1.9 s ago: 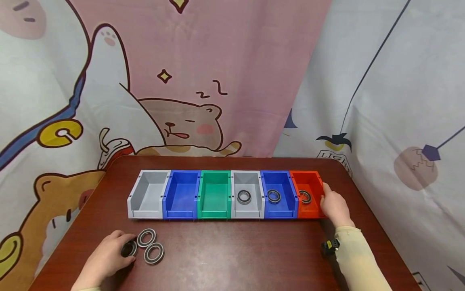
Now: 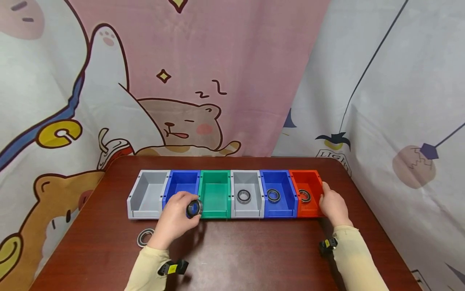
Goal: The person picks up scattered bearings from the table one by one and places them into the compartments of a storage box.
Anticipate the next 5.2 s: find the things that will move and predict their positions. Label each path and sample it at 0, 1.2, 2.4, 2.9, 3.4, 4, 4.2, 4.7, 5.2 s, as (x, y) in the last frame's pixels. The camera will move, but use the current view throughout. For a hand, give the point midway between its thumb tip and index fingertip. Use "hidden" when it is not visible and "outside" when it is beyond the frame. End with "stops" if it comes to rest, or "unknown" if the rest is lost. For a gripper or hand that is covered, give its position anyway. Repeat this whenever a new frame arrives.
steel ball bearing: (193, 208) (216, 190) hidden (216, 197) stops
left hand: (201, 208) (219, 193) (222, 199) (223, 191) (213, 196) (191, 209) (181, 215) (163, 228) (151, 236)

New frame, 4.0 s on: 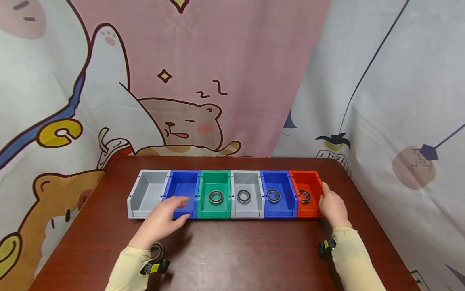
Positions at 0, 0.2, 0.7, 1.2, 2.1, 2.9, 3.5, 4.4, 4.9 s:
steel ball bearing: (147, 237) (147, 237) (147, 237) (146, 237) (147, 238) (143, 236) (150, 223) (175, 198) (180, 189)
left hand: (191, 209) (181, 214) (163, 228) (151, 236) (153, 240) (150, 237) (157, 224) (181, 199) (185, 191)

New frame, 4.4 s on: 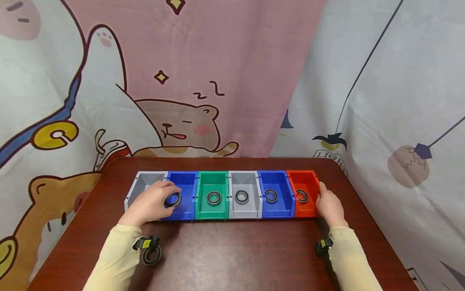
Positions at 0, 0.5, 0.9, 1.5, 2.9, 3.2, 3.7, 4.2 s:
steel ball bearing: (172, 199) (178, 190) (183, 192) (186, 197) stops
left hand: (179, 201) (182, 192) (188, 194) (188, 201) (189, 196) (184, 199) (176, 210) (170, 229)

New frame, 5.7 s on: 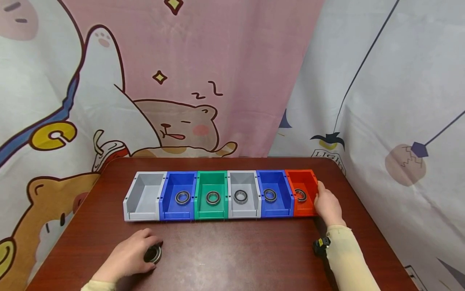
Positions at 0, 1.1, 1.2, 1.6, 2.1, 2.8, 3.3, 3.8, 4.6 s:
steel ball bearing: (152, 254) (150, 248) (150, 244) (145, 226) (143, 204) (147, 192) (151, 194) (153, 196) (154, 198)
left hand: (160, 257) (155, 250) (154, 247) (152, 227) (148, 205) (151, 195) (156, 198) stops

